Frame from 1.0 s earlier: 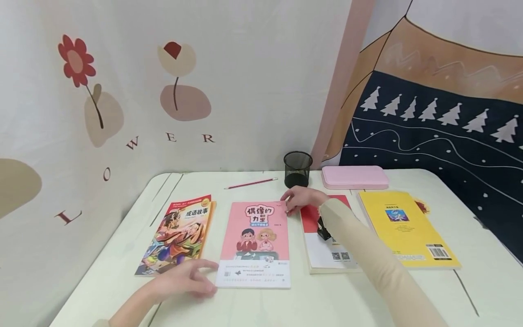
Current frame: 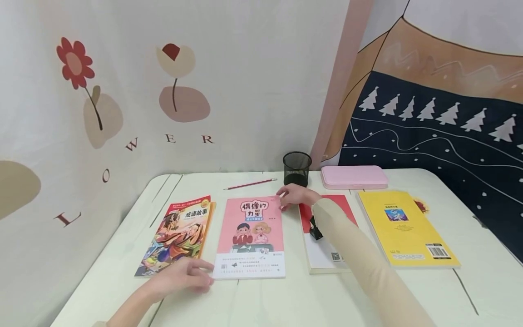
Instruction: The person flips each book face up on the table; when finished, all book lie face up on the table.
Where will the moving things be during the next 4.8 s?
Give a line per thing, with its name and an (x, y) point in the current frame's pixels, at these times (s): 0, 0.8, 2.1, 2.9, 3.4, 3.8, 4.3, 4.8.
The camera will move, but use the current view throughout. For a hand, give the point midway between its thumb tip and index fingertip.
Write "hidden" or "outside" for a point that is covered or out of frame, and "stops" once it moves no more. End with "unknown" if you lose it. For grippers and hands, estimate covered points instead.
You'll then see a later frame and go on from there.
left hand: (204, 275) (230, 249) (282, 244) (299, 247) (304, 255) (303, 255) (300, 255) (305, 259)
right hand: (271, 200) (298, 202) (334, 195) (333, 198) (333, 199) (337, 197) (341, 190) (344, 189)

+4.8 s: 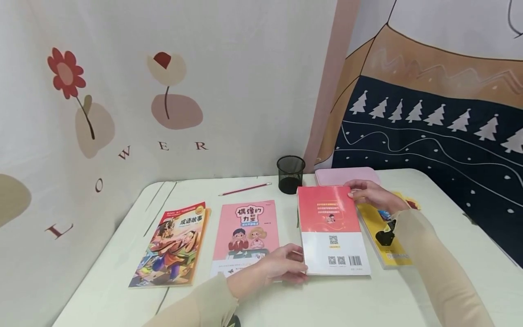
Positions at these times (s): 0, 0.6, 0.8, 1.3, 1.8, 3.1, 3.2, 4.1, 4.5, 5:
thick red and white book: (332, 230) (330, 227) (329, 226) (330, 219) (331, 215) (335, 215) (334, 215) (330, 216) (326, 219) (321, 220)
left hand: (300, 262) (299, 257) (297, 254) (295, 247) (294, 247) (301, 255) (302, 255) (308, 263) stops
right hand: (338, 191) (337, 192) (338, 190) (341, 182) (343, 176) (348, 170) (348, 170) (340, 167) (334, 166) (325, 170)

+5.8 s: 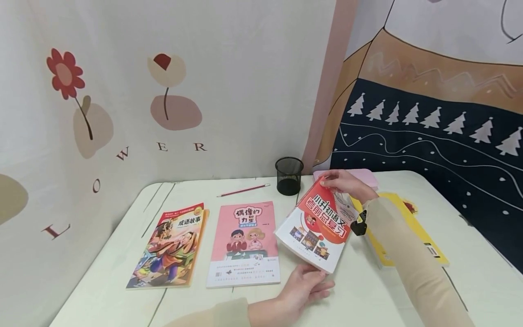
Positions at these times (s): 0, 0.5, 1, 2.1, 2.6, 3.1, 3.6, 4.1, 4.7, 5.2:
thick red and white book: (318, 223) (319, 227) (318, 232) (318, 236) stops
left hand: (315, 272) (323, 282) (329, 288) (308, 266) (278, 248) (279, 255) (282, 262) (286, 271) (288, 270) (289, 264)
right hand: (314, 180) (305, 184) (297, 192) (316, 202) (336, 204) (333, 207) (327, 206) (322, 204) (324, 206) (331, 202)

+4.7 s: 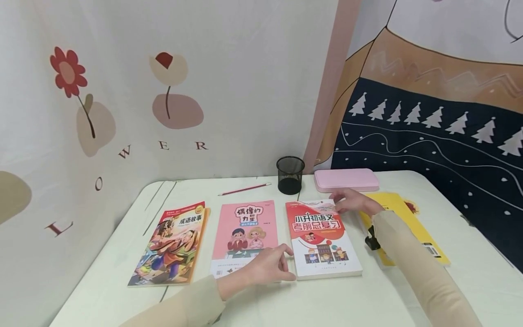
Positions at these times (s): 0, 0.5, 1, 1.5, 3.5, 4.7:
left hand: (288, 269) (289, 263) (309, 249) (330, 247) (390, 268) (386, 267)
right hand: (325, 205) (332, 201) (366, 194) (385, 195) (389, 197) (396, 190)

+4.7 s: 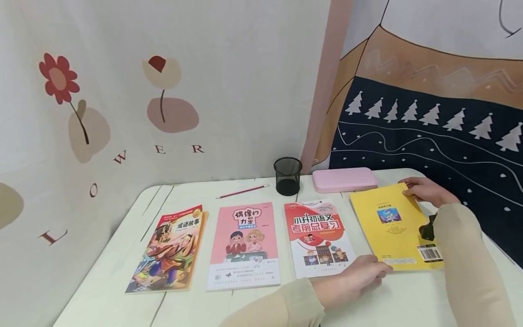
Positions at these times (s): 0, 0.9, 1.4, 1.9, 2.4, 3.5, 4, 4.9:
yellow book: (396, 226) (400, 223) (400, 224) (397, 221) (399, 218) (408, 214) (413, 210) (406, 211)
left hand: (386, 267) (384, 263) (384, 264) (376, 252) (368, 241) (364, 236) (372, 245) (386, 259)
right hand: (395, 188) (403, 181) (401, 181) (401, 183) (408, 183) (423, 174) (417, 162) (415, 159)

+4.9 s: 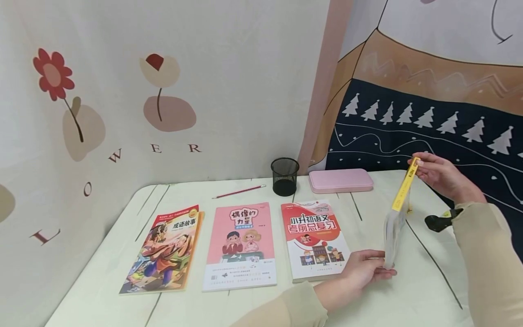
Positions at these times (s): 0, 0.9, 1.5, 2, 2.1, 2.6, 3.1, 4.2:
yellow book: (401, 212) (394, 214) (391, 218) (396, 223) (397, 224) (397, 233) (390, 234) hidden
left hand: (382, 259) (382, 258) (376, 254) (383, 264) (385, 267) (396, 275) (396, 274) unknown
right hand: (410, 161) (407, 164) (402, 171) (398, 174) (396, 175) (384, 183) (376, 189) unknown

